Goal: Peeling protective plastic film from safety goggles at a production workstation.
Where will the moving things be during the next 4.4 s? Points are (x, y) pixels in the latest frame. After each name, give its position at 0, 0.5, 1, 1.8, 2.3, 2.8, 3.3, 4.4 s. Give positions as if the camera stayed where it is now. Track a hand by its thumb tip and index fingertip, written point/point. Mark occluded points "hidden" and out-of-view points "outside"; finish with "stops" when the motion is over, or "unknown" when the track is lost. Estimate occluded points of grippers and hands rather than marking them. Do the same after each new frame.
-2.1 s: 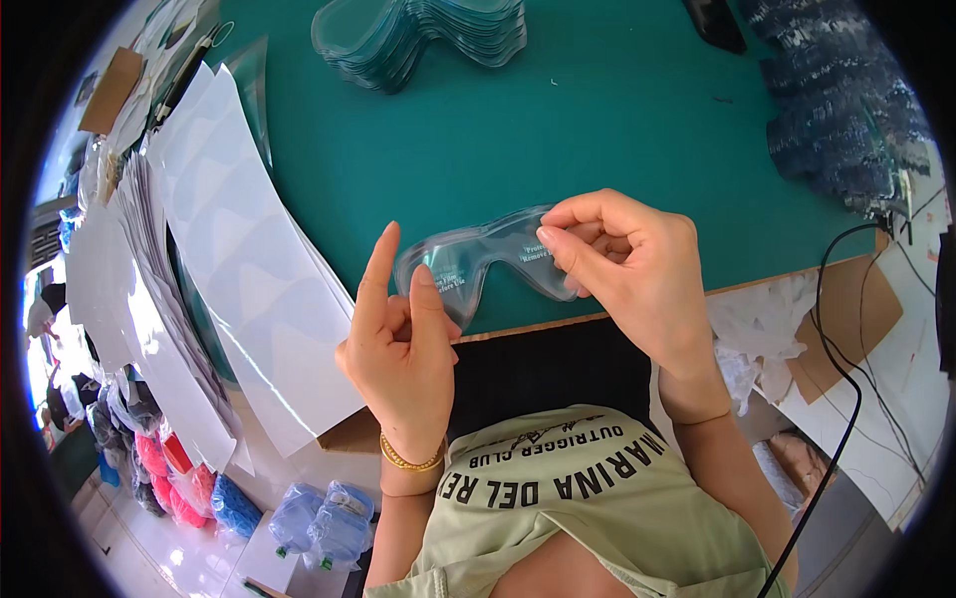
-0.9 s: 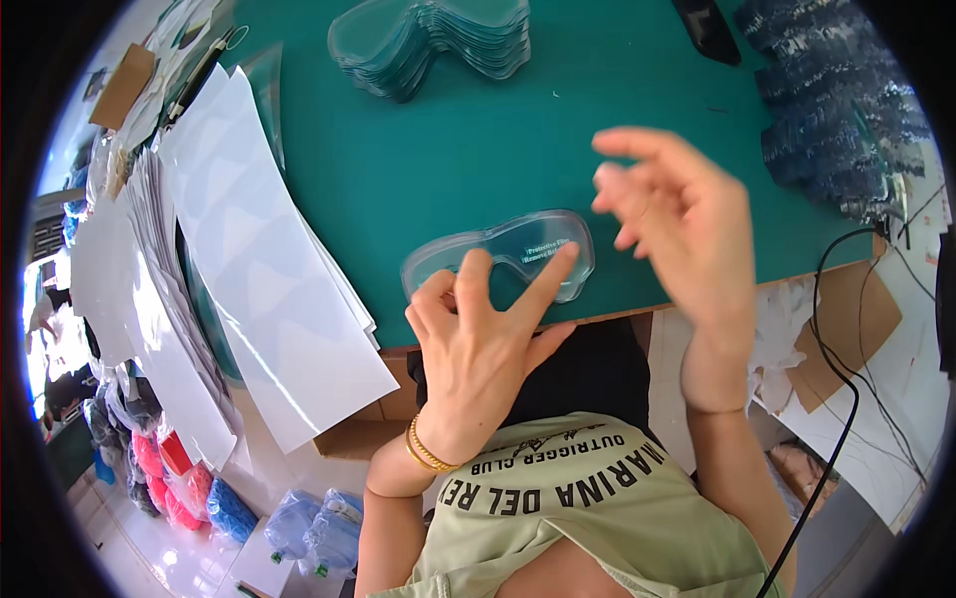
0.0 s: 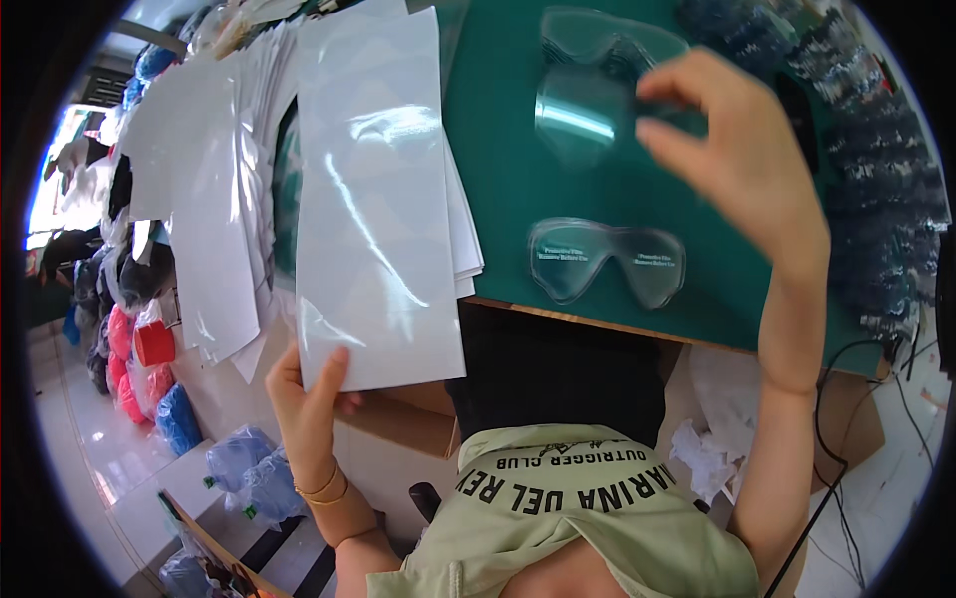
glossy white backing sheet: (373, 202) (387, 209) (357, 226) (393, 183) stops
clear goggle lens: (620, 117) (607, 245) stops
clear printed protective film: hidden hidden (429, 344) (750, 205) (595, 288) (609, 255) (597, 252) (599, 252)
left hand: (339, 348)/(340, 351) (350, 324)/(374, 323) (405, 344)/(373, 367) (314, 341)/(272, 317) (543, 295)/(572, 222) (543, 261)/(557, 222) (551, 242)/(552, 218) (552, 234)/(545, 197)
right hand: (658, 135)/(658, 101) (524, 302)/(520, 275) (397, 333)/(404, 324) (831, 212)/(805, 183) (649, 332)/(647, 252) (680, 277)/(679, 276) (658, 249)/(654, 250) (656, 255)/(653, 251)

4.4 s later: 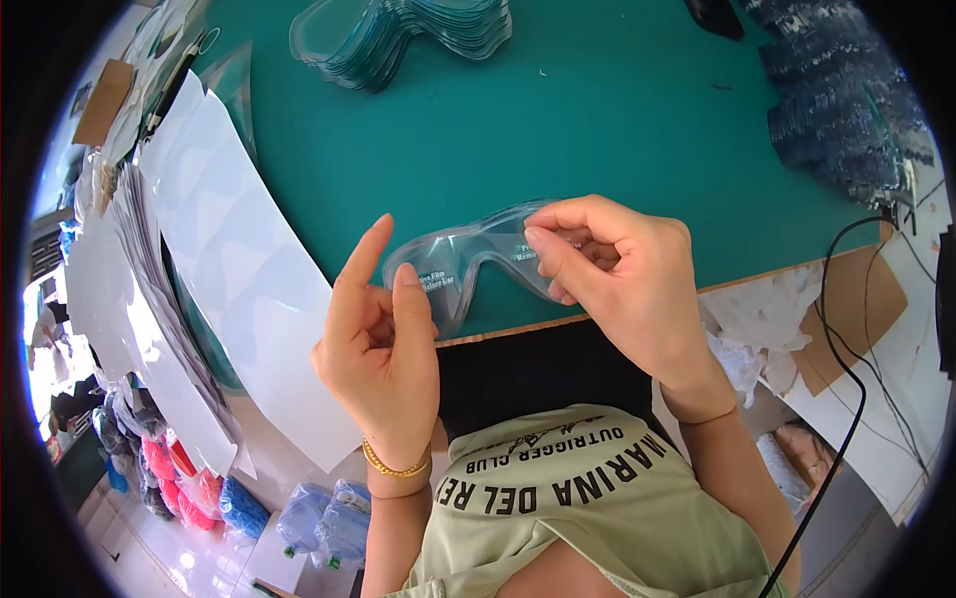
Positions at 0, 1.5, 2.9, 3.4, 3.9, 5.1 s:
glossy white backing sheet: (236, 269) (236, 269) (266, 292) (288, 346) (268, 312) (241, 315)
clear goggle lens: (391, 6) (391, 6) outside (478, 245) (473, 252) (473, 252)
clear printed protective film: hidden hidden hidden hidden (330, 391) (316, 405)
left hand: (402, 270)/(381, 230) (409, 338)/(369, 299) (306, 448)/(317, 423) (317, 465)/(322, 423) (298, 395)/(295, 400) (300, 407)/(286, 431)
right hand: (538, 236)/(538, 228) (536, 239)/(535, 224) outside (505, 262)/(494, 224) (294, 391)/(295, 365) (274, 418)/(281, 396)

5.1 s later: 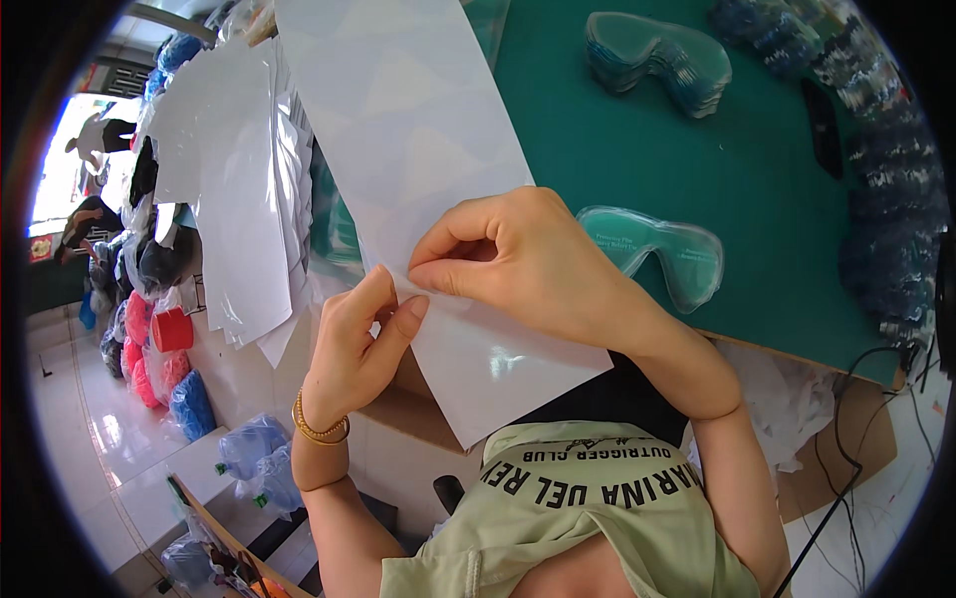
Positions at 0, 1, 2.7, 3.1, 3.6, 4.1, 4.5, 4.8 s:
glossy white backing sheet: (433, 179) (438, 141) stops
clear printed protective film: (478, 292) (688, 272) (655, 249) (646, 241) stops
left hand: (419, 300)/(387, 317) (554, 374)/(488, 232) (594, 233)/(599, 220) (597, 237)/(593, 201) (594, 237)/(588, 189) (597, 239)/(586, 192) (587, 240)/(572, 186) (563, 256)/(536, 186)
right hand: (425, 282)/(434, 270) (706, 319)/(721, 296) (718, 243)/(713, 243) (701, 240)/(701, 236) (695, 246)/(697, 237) (691, 247)/(694, 238) stops

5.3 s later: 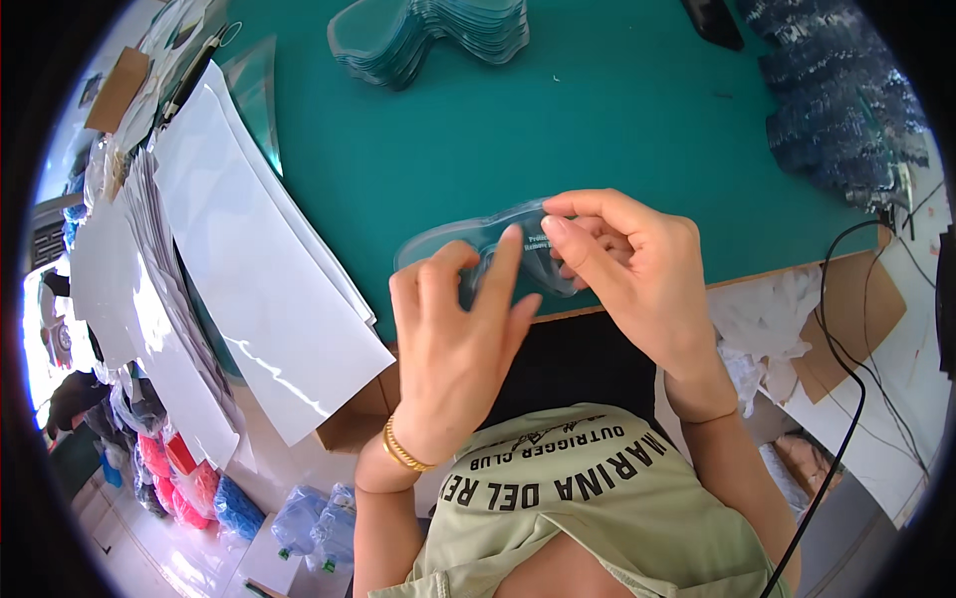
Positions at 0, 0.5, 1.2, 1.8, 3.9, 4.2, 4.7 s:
glossy white backing sheet: (251, 262) (251, 262) (279, 296) (287, 295) (259, 292) stops
clear goggle lens: (421, 4) (429, 0) (474, 207) (474, 259) (482, 254) stops
clear printed protective film: hidden hidden hidden hidden (484, 363) (462, 344) (492, 390)
left hand: (513, 305)/(513, 243) (348, 371)/(329, 339) (339, 446)/(351, 444) (232, 336)/(253, 317) (376, 473)/(269, 388) (400, 356)/(414, 281) (422, 411)/(448, 378)
right hand: (562, 227)/(560, 205) outside (534, 195)/(520, 152) (513, 260)/(502, 211) (561, 430)/(586, 398) (511, 397)/(453, 300) (553, 377)/(553, 377)

